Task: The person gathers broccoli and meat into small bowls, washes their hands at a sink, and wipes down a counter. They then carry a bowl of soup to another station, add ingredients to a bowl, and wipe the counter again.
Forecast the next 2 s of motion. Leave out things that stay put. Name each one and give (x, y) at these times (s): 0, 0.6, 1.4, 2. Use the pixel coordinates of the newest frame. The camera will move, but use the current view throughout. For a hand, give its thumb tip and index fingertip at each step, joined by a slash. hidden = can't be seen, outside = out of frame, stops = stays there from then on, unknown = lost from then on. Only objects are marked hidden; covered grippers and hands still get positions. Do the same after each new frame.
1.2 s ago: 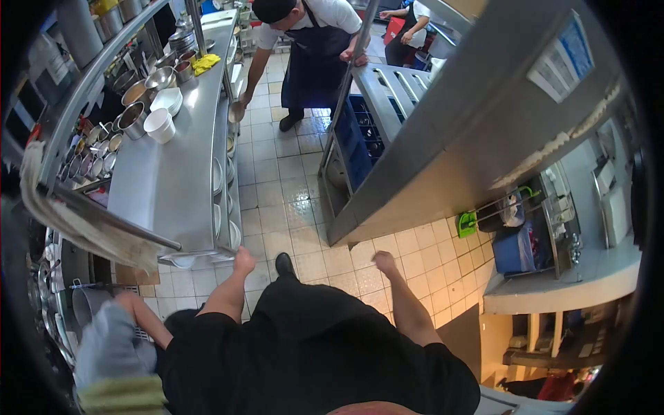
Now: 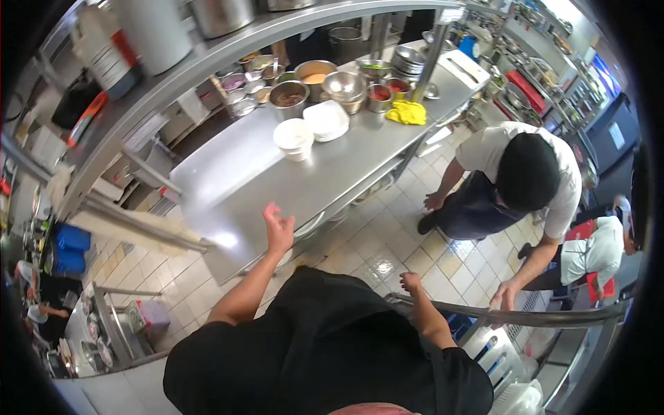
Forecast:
yellow cloth: (407, 112) (407, 112) (398, 123) (387, 128)
left hand: (291, 217)/(272, 204) (386, 163)/(377, 148) (413, 118)/(412, 117) (415, 235)/(408, 243)
right hand: (399, 276)/(398, 275) (429, 264)/(426, 266) (467, 205)/(465, 208) (461, 143)/(460, 146)

